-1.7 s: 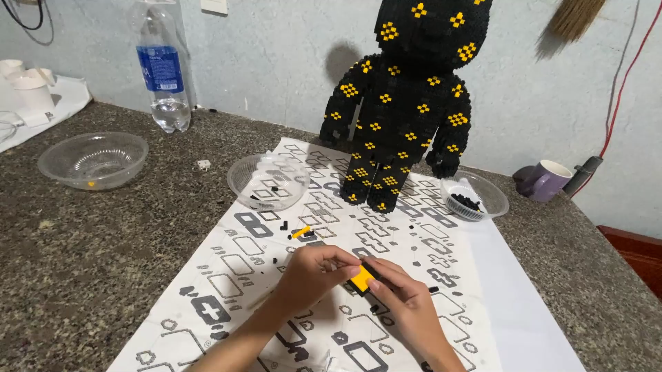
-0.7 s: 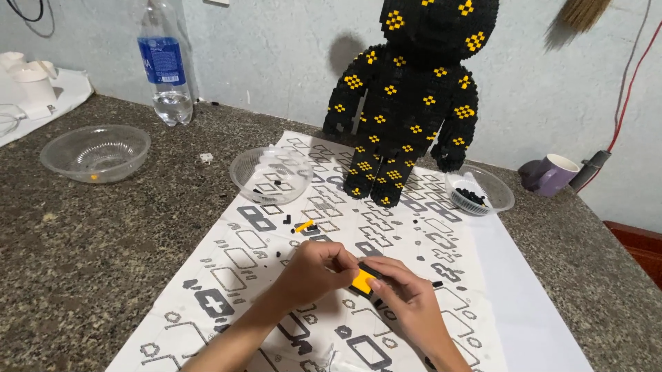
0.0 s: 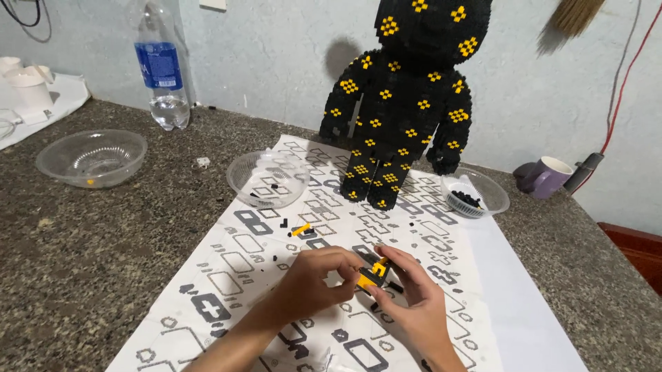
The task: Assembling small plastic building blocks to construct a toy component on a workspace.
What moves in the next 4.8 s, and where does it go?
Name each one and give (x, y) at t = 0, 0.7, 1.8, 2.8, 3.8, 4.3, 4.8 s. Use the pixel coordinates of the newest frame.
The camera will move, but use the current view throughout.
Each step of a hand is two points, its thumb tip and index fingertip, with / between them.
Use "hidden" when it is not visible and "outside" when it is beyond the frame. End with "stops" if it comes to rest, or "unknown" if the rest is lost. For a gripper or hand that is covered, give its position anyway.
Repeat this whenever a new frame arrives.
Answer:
left hand: (355, 284)/(347, 280) (355, 272)/(355, 268) (356, 272)/(362, 260) (356, 269)/(355, 256) (359, 270)/(360, 253) (356, 272)/(356, 256) (354, 270)/(357, 257)
right hand: (371, 293)/(381, 250) (367, 295)/(383, 251) (367, 295)/(388, 249) (372, 282)/(370, 255) (376, 275)/(374, 247) (371, 279)/(372, 249) (369, 278)/(375, 249)

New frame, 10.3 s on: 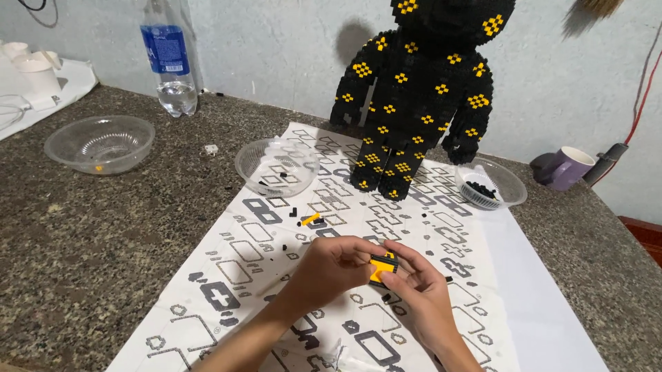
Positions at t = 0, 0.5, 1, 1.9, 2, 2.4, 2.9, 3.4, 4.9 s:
black and yellow block assembly: (383, 269) (381, 265) (385, 265) (386, 263) (387, 263) (392, 263) (395, 259) (394, 258) (396, 253)
left hand: (370, 272)/(382, 254) (368, 272)/(383, 253) (371, 261)/(384, 246) (373, 262)/(381, 245) (373, 263)/(379, 243) (377, 259)/(381, 247) (379, 255)/(387, 244) (376, 263)/(382, 242) (373, 258)/(373, 242)
right hand: (386, 275)/(386, 245) (383, 276)/(387, 245) (387, 271)/(389, 245) (386, 272)/(389, 247) (389, 271)/(390, 246) (389, 269)/(390, 245) (396, 268)/(395, 242) (398, 264)/(397, 239) (398, 260)/(401, 235)

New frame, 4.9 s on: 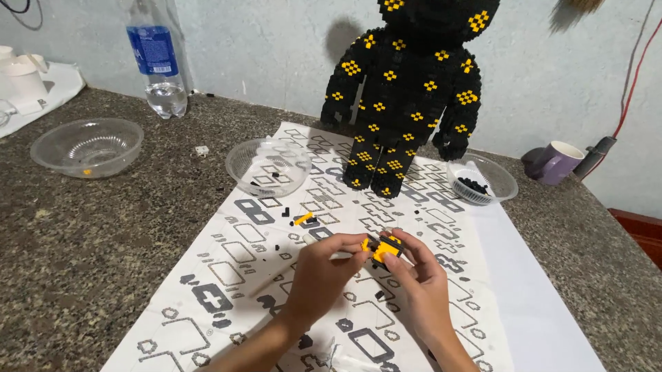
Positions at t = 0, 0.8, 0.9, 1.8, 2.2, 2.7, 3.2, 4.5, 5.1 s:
black and yellow block assembly: (386, 250) (374, 266) (376, 266) (357, 277) stops
small yellow brick: (365, 245) (353, 240) (353, 242) (349, 247) (344, 243) (338, 238) (322, 224) stops
small yellow brick: hidden hidden hidden hidden (376, 265) (388, 253) (373, 258) (311, 222) (311, 222)
left hand: (364, 256)/(364, 240) (359, 249)/(358, 237) (360, 249)/(361, 237) (359, 252)/(362, 248) (367, 259)/(374, 251) (350, 241)/(349, 237) (374, 262)/(375, 253) (343, 246)/(353, 235) (376, 266)/(378, 258)
right hand: (389, 257)/(392, 232) (392, 250)/(373, 246) (381, 265)/(375, 244) (361, 292)/(367, 247) (386, 263)/(378, 255) (399, 252)/(389, 242) (388, 258)/(381, 252) (378, 275)/(370, 259) (387, 264)/(386, 244)

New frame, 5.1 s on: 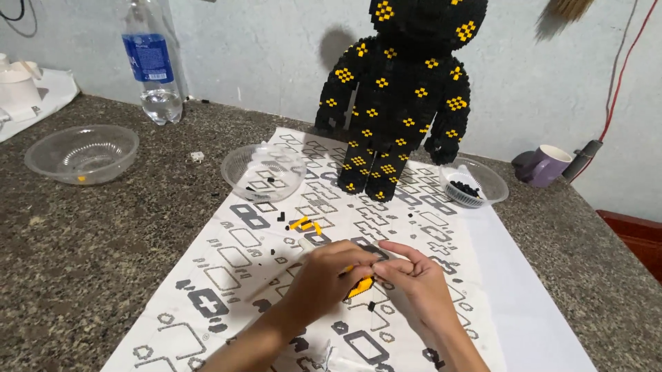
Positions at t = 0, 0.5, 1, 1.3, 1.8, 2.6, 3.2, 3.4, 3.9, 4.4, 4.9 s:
black and yellow block assembly: (358, 283) (356, 279) (377, 262) (382, 260) (382, 260) (389, 262) (390, 264) (389, 264) (384, 271) (389, 265) (366, 253)
left hand: (371, 269)/(372, 260) (357, 258)/(359, 251) (366, 275)/(370, 266) (364, 271)/(370, 262) (365, 269)/(369, 261) (364, 270)/(370, 260) (369, 271)/(372, 264) (364, 269)/(370, 260) (359, 273)/(364, 266) (368, 281)/(372, 259) (352, 266)/(354, 254)
right hand: (382, 267)/(380, 247) (354, 294)/(363, 246) (365, 280)/(381, 235) (366, 278)/(378, 241) (366, 277)/(376, 240) (368, 272)/(392, 242) (371, 277)/(397, 242) (367, 281)/(396, 246) (361, 294)/(393, 258) (371, 278)/(400, 247) (361, 283)/(390, 234)

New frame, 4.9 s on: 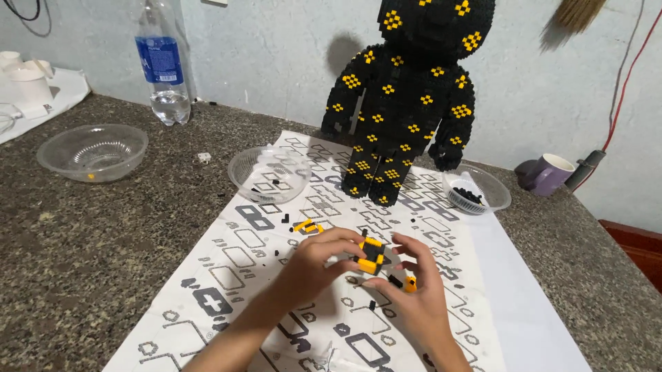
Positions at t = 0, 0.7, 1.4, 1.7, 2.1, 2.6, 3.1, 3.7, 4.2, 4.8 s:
black and yellow block assembly: (371, 255) (356, 275) (360, 276) (360, 276) (360, 276) (360, 276) (360, 276) (357, 271) stops
left hand: (357, 268)/(360, 256) (350, 272)/(352, 261) (338, 250)/(339, 233) (323, 245)/(324, 239) (329, 250)/(328, 243) (329, 241)/(331, 241) (330, 277)/(330, 269) (350, 258)/(348, 251) (354, 264)/(356, 256) (349, 274)/(352, 269)
right hand: (366, 285)/(395, 237) (363, 291)/(362, 263) (377, 277)/(382, 250) (390, 270)/(387, 252) (411, 268)/(403, 250) (405, 267)/(403, 251) (386, 267)/(385, 251) (373, 285)/(378, 255) (373, 285)/(374, 254) (355, 287)/(357, 270)

